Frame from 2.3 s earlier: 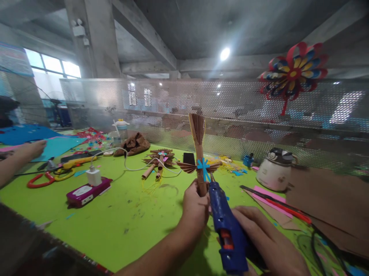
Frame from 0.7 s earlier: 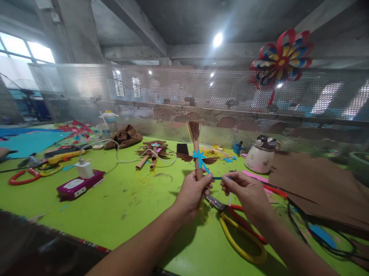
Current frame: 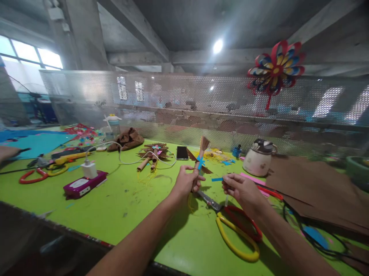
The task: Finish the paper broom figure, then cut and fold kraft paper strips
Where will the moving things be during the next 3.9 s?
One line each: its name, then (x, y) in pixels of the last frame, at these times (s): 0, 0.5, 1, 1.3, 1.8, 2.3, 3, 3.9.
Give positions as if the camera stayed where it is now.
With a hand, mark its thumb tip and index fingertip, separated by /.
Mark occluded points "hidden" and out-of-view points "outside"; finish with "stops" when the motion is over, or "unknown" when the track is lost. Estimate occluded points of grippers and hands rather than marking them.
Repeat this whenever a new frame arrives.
brown paper broom figure with blue bow: (199, 160) (214, 163) (224, 167) (217, 162) (223, 161) (228, 159) (218, 163) (218, 164)
narrow blue paper strip: (217, 179) (214, 181) (212, 181) (212, 171) (216, 171) (215, 170) (204, 172) (208, 171)
left hand: (201, 169)/(193, 169) (213, 173)/(209, 176) (221, 179)/(212, 182) (211, 171)/(207, 176) (212, 172)/(211, 179) (211, 172)/(209, 179) (205, 171)/(205, 176) (206, 171)/(204, 178)
right hand: (223, 178)/(224, 182) (220, 176)/(220, 183) (220, 176)/(220, 182) (228, 175)/(228, 184) (218, 183)/(217, 189) (223, 180)/(218, 172) (218, 185)/(213, 174) (217, 187)/(212, 176)

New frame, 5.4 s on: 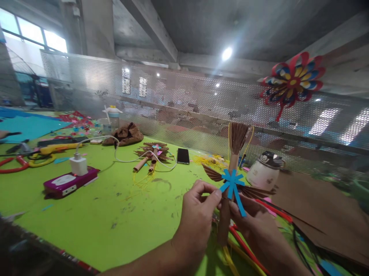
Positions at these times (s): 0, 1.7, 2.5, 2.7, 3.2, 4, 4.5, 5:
brown paper broom figure with blue bow: (232, 179) (233, 176) (226, 177) (215, 171) (199, 163) (200, 156) (206, 160) (205, 158)
blue hot glue gun: hidden hidden hidden hidden (238, 203) (247, 203) stops
narrow blue paper strip: (224, 188) (222, 192) (218, 192) (208, 184) (195, 175) (195, 168) (200, 170) (199, 168)
right hand: (232, 206)/(223, 192) (235, 203)/(225, 190) (233, 201)/(222, 192) (230, 201)/(220, 193) (241, 198)/(236, 206) (316, 258)/(313, 260) (251, 198)/(254, 203) (276, 192)/(273, 195)

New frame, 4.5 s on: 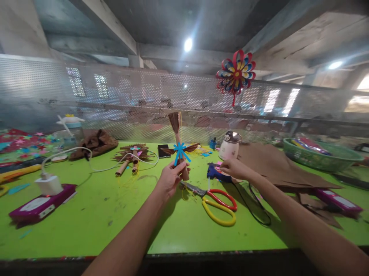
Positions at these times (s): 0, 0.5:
right hand: (219, 169)/(222, 172) (235, 160)/(234, 163)

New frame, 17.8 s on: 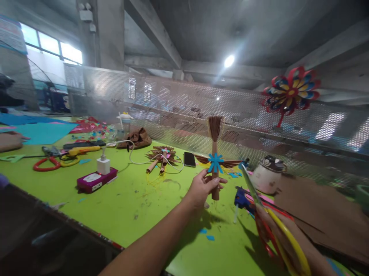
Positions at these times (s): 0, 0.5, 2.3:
brown paper broom figure with blue bow: (215, 162) (213, 164) (225, 168)
large scissors with red and yellow handles: (274, 220) (260, 205) hidden
narrow blue paper strip: (211, 168) (210, 171) (219, 174)
left hand: (221, 179)/(217, 172) (218, 183)/(216, 175) (230, 188)/(224, 182)

